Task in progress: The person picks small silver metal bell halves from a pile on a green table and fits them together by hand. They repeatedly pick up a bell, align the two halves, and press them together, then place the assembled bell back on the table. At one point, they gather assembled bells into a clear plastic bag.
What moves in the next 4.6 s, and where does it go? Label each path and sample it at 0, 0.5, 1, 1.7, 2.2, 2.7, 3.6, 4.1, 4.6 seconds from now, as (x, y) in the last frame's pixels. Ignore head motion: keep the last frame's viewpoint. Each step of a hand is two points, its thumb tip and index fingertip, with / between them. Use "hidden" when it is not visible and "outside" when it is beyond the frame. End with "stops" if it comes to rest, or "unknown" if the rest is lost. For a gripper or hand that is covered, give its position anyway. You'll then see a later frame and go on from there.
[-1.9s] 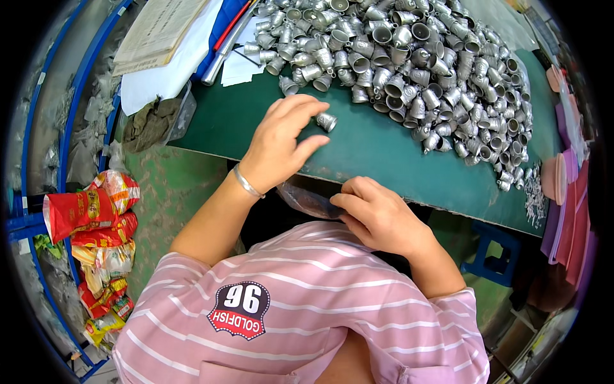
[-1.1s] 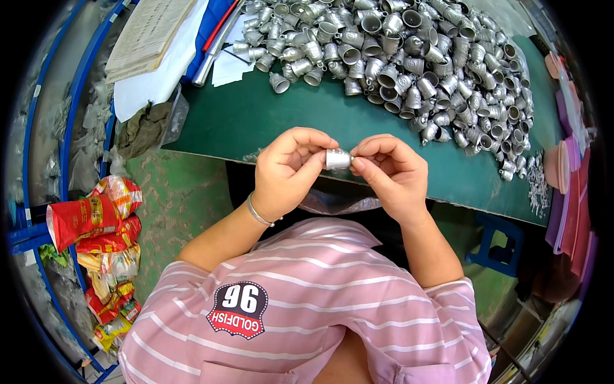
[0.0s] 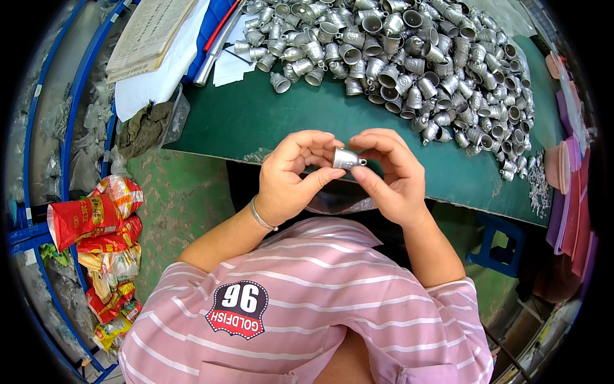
small silver metal bell: (346, 159) (339, 184) hidden hidden hidden hidden hidden hidden hidden
small silver metal bell: (280, 83) (280, 83) (294, 102) (348, 155) (345, 158) (347, 180) hidden hidden hidden
small silver metal bell: (291, 72) (291, 72) (291, 72) (291, 72) (291, 72) (291, 72) (351, 163) (355, 168) (352, 169)
left hand: (339, 174)/(331, 136) (333, 193)/(332, 166) (283, 103)/(286, 96) (332, 160)/(337, 141) (337, 173)/(328, 130) (332, 174)/(327, 144) (348, 175)/(345, 146) (340, 166)/(343, 159) (346, 184)/(337, 144)
right hand: (354, 169)/(360, 142) (350, 193)/(346, 177) (362, 174)/(359, 164) (354, 167)/(359, 140) (358, 164)/(361, 146) (350, 193)/(348, 171) (361, 168)/(362, 153) (364, 175)/(366, 159) (359, 176)/(360, 156)

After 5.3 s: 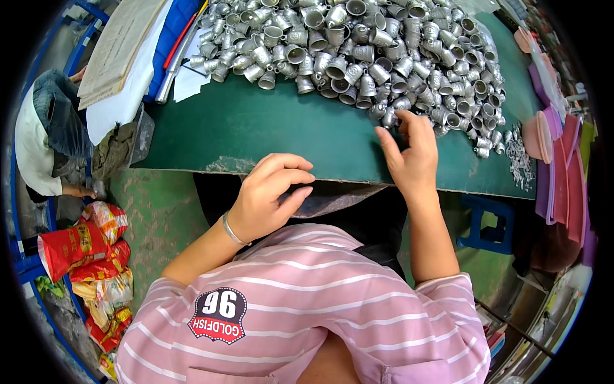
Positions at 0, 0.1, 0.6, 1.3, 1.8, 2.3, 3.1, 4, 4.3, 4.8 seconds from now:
small silver metal bell: (390, 117) (390, 117) (392, 116) (399, 113) (316, 161) (310, 159) (304, 194) hidden hidden hidden
small silver metal bell: (377, 111) (377, 111) (377, 111) (377, 111) (377, 111) (377, 111) (377, 111) (328, 153) (309, 163) (306, 165)
left hand: (305, 188)/(306, 179) (307, 183)/(309, 175) (309, 175)/(311, 170) (305, 175)/(308, 162) (306, 173)/(308, 149) (305, 173)/(304, 148) (298, 204)/(306, 187) (319, 168)/(317, 144) (304, 179)/(301, 154) (302, 177)/(301, 157)
right hand: (388, 131)/(399, 120) (385, 129)/(399, 116) (387, 131)/(398, 120) (395, 120)/(407, 102) (316, 175)/(325, 152) (319, 169)/(320, 144) (320, 196)/(316, 185) (331, 162)/(333, 141) (324, 169)/(318, 151) (321, 160)/(313, 156)

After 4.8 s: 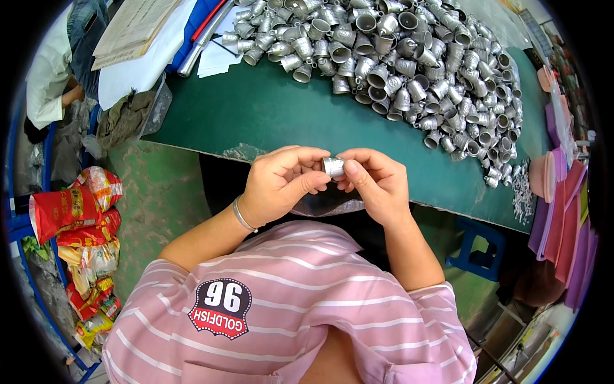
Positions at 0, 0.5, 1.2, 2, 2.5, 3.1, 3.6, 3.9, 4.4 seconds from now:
small silver metal bell: (333, 167) (335, 167) (330, 196) hidden hidden hidden hidden hidden hidden
small silver metal bell: hidden hidden hidden hidden hidden (341, 157) (336, 158) (335, 163) (329, 168)
left hand: (325, 178)/(326, 157) (322, 178)/(324, 151) (325, 204)/(326, 170) (328, 186)/(333, 176) (326, 179)/(332, 171) (328, 169)/(330, 140) (319, 164)/(323, 143) (321, 174)/(324, 145) (322, 181)/(325, 153)
right hand: (347, 164)/(337, 159) (344, 176)/(344, 156) (336, 207)/(336, 190) (408, 113)/(399, 97) (405, 117)/(396, 99) (341, 167)/(353, 133) (340, 171)/(342, 152) (337, 178)/(340, 155) (336, 175)/(341, 158)

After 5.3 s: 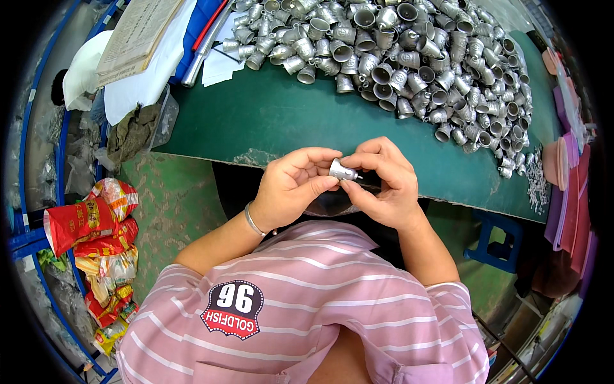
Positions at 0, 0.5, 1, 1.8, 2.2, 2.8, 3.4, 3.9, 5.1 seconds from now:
small silver metal bell: (342, 171) (342, 166) (342, 161) stops
right hand: (348, 180)/(348, 162) (350, 180)/(339, 169) (354, 165)/(359, 156) (355, 164)/(360, 157) (354, 160)/(360, 150) (356, 159)/(360, 149) (355, 158)/(357, 148) (355, 161)/(359, 151) (355, 163)/(359, 149)

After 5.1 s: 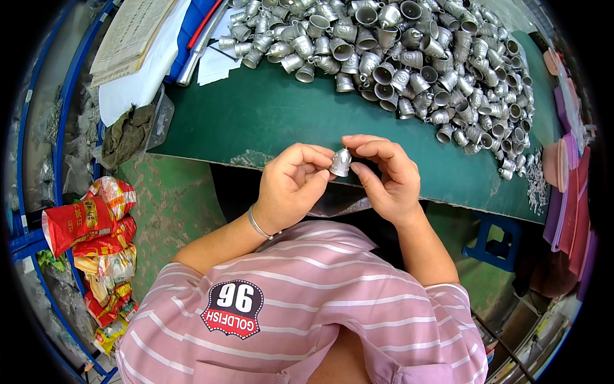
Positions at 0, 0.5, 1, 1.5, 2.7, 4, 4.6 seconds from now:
left hand: (327, 175)/(329, 163) (334, 172)/(333, 148) (332, 167)/(337, 161) (324, 158)/(336, 155) (331, 169)/(340, 165) (337, 173)/(334, 142) (330, 165)/(334, 144)
right hand: (354, 165)/(358, 150) (347, 172)/(348, 163) (344, 178)/(347, 168) (347, 168)/(349, 155) (356, 158)/(347, 147) (347, 170)/(345, 148) (347, 164)/(349, 153)

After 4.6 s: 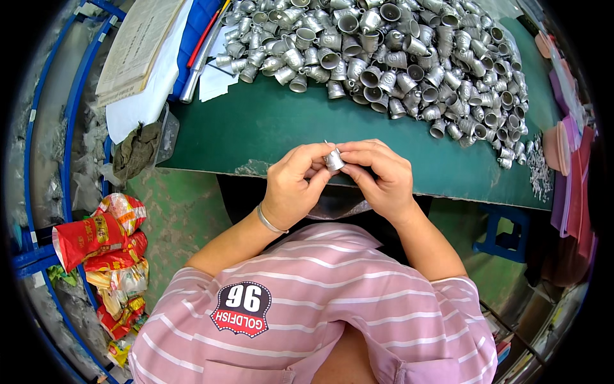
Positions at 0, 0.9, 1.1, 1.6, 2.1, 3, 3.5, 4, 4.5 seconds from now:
small silver metal bell: (334, 160) (332, 172) (337, 210) hidden hidden hidden hidden hidden hidden
small silver metal bell: (397, 108) (397, 108) (394, 108) (335, 151) (341, 161) (339, 171) (337, 207) hidden hidden
small silver metal bell: hidden hidden hidden (397, 109) (397, 109) (397, 109) (397, 109) (386, 98) (348, 151)
left hand: (329, 169)/(331, 148) (333, 188)/(331, 169) (335, 209)/(340, 200) (328, 170)/(323, 141) (329, 173)/(327, 145) (331, 184)/(321, 145) (333, 219)/(338, 202) (331, 190)/(334, 178) (342, 164)/(340, 140)
right hand: (345, 166)/(344, 156) (359, 162)/(357, 155) (380, 106)/(382, 84) (345, 157)/(346, 139) (352, 159)/(341, 150) (351, 172)/(344, 157) (366, 169)/(365, 160) (396, 108)/(390, 87) (352, 160)/(357, 140)

